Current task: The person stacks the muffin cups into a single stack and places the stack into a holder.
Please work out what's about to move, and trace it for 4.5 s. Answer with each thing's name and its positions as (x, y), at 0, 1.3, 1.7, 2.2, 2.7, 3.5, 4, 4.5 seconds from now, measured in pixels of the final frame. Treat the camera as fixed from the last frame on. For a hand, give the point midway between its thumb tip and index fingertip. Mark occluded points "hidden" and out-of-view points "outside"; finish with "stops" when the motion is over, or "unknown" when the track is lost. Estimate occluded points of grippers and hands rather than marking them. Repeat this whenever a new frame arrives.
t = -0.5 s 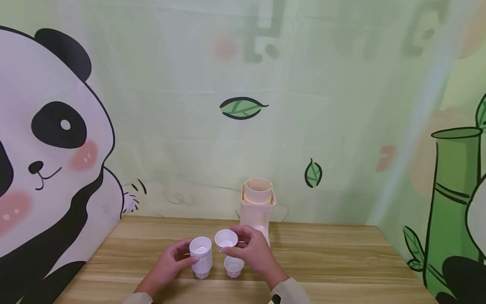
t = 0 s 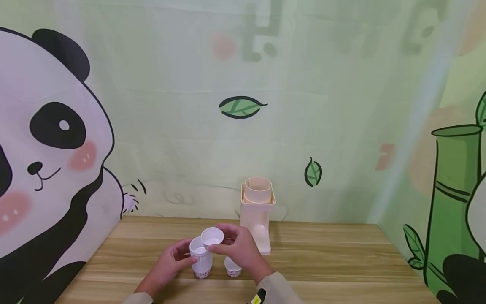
white muffin cup: (213, 238) (200, 242) (200, 245) (200, 245) (201, 245) (201, 245) hidden hidden
right hand: (212, 229) (201, 232) (201, 234) (200, 234) (201, 235) (204, 236) (220, 236) (229, 246)

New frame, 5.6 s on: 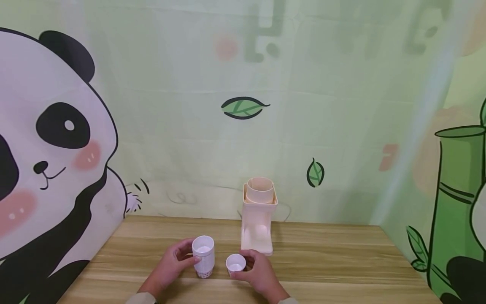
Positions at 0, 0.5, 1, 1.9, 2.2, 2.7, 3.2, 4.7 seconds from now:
white muffin cup: (236, 265) (236, 265) (233, 259) (225, 241) (221, 236) (212, 235) (205, 237) (203, 244)
right hand: (234, 255) (233, 254) (231, 249) (224, 232) (220, 229) (212, 226) (205, 228) (202, 234)

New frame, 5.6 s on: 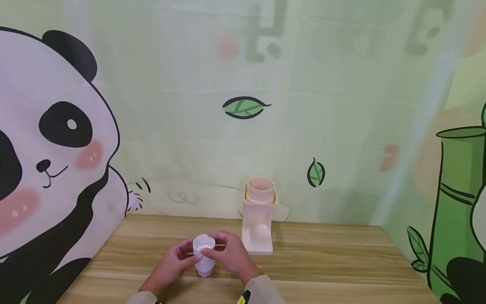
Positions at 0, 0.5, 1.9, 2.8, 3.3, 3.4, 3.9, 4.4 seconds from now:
stack of white muffin cups: (204, 259) (205, 256) (229, 251) (249, 226) (255, 214) (256, 211) (260, 192) (264, 179)
left hand: (203, 240) (203, 241) (224, 234) (243, 212) (248, 200) (248, 197) (252, 179) (255, 166)
right hand: (204, 235) (204, 235) (231, 234) (250, 213) (256, 201) (257, 198) (261, 182) (264, 168)

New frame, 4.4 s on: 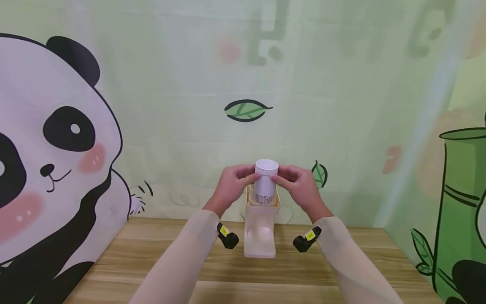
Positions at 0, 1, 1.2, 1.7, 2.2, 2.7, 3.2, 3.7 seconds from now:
left hand: (257, 169) (258, 163) (259, 165) (258, 171) (256, 174) (256, 177) stops

